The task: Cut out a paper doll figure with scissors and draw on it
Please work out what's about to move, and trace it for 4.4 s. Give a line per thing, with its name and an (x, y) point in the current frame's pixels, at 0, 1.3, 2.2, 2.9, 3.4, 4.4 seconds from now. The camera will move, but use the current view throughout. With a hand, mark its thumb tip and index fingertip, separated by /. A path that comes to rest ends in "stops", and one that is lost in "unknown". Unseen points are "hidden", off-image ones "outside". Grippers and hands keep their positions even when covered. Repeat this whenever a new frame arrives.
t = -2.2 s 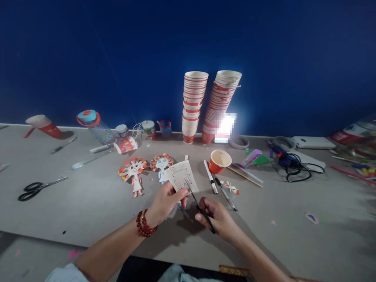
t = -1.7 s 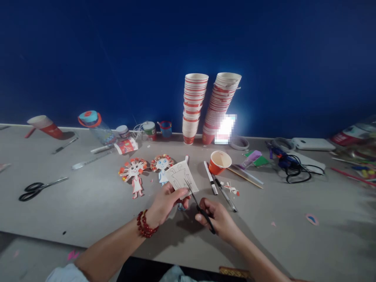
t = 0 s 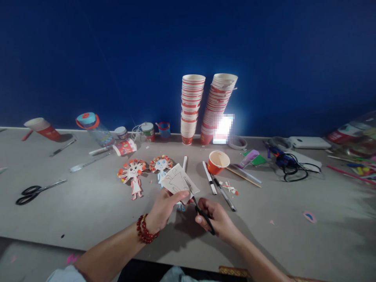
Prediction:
paper piece with doll outline: (179, 183) (180, 187) (182, 189) (184, 190) stops
left hand: (188, 191)/(187, 190) (184, 189)/(185, 181) (186, 191)/(187, 182) (188, 192)/(192, 189) (188, 192)/(188, 182) (189, 193)/(192, 189)
right hand: (196, 217)/(205, 215) (200, 219)/(204, 216) (201, 218)/(206, 214) (201, 219)/(195, 213) stops

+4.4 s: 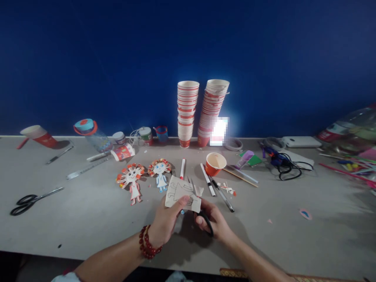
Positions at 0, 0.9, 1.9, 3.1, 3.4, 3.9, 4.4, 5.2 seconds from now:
paper piece with doll outline: (182, 194) (187, 196) (189, 206) (189, 201) (189, 201) (185, 194) (181, 191) (179, 194)
black-handled scissors: (200, 212) (203, 212) (208, 221) (205, 215) (206, 215) (204, 210) (201, 208) (199, 209)
left hand: (187, 196)/(190, 191) (181, 195)/(183, 185) (186, 206)/(192, 204) (186, 202)/(193, 200) (187, 202)/(193, 204) (181, 195)/(184, 191) (178, 190)/(180, 185) (181, 191)/(182, 189)
right hand: (198, 219)/(195, 214) (200, 220)/(195, 214) (209, 231)/(190, 219) (202, 221)/(191, 215) (201, 220)/(192, 215) (199, 217)/(196, 213) (197, 216)/(204, 215) (196, 218)/(203, 217)

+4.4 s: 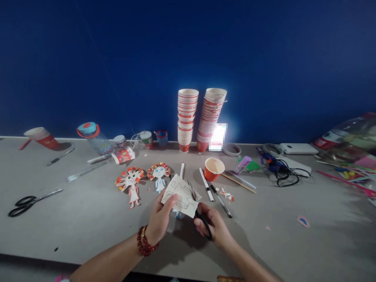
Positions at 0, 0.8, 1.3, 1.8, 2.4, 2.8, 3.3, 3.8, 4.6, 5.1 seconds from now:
left hand: (176, 194)/(179, 189) (180, 195)/(181, 193) (181, 195)/(181, 193) (181, 194)/(181, 195) (180, 194)/(182, 194) (180, 195)/(182, 193) (180, 194)/(182, 193) (181, 195)/(183, 191) (184, 196)/(183, 197) (181, 193)/(184, 189)

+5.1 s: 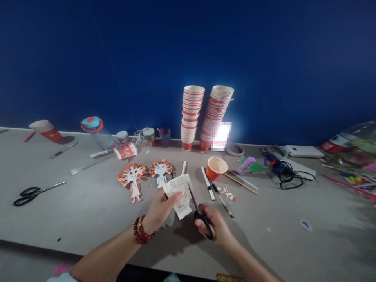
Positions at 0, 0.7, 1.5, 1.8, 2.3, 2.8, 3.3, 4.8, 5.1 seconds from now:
paper piece with doll outline: (179, 193) (181, 181) (185, 186) stops
left hand: (184, 191)/(186, 187) (181, 187)/(181, 183) (185, 193)/(185, 190) (186, 194)/(185, 189) (185, 193)/(183, 188) (184, 192)/(180, 187) (184, 192)/(179, 189) (187, 192)/(185, 186) (181, 186)/(177, 184)

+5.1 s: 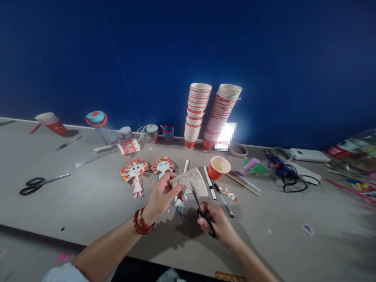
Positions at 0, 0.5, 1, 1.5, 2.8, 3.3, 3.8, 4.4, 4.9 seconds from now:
paper piece with doll outline: (189, 182) (190, 185) (191, 186) (192, 187) (196, 194) (199, 192) (195, 188) stops
black-handled scissors: (200, 209) (198, 212) (198, 210) (199, 211) (217, 191) (220, 193) (212, 224) (205, 227) (204, 227)
left hand: (184, 183)/(180, 181) (179, 180)/(177, 178) (183, 182)/(181, 180) (189, 189)/(186, 192) (190, 196)/(187, 196) (191, 193)/(187, 199) (186, 190)/(181, 196) stops
right hand: (199, 219)/(206, 219) (194, 222)/(203, 220) (196, 219)/(204, 218) (197, 220)/(203, 219) (200, 199)/(208, 191) (202, 199)/(211, 190) (203, 233)/(210, 229) (201, 237)/(207, 240) (203, 231)/(203, 241)

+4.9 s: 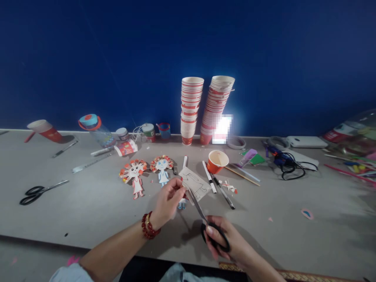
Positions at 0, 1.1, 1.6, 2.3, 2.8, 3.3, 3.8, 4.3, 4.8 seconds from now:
paper piece with doll outline: (194, 185) (195, 186) (197, 187) (198, 188) (200, 190) (199, 190) (199, 190) (200, 192) (200, 192)
right hand: (204, 225)/(205, 235) (202, 230)/(212, 236) (205, 230)/(214, 237) (205, 233)/(214, 237) (204, 230)/(214, 235) (204, 230)/(214, 232) (203, 229)/(215, 231) (200, 231)/(216, 231) (198, 231)/(216, 230)

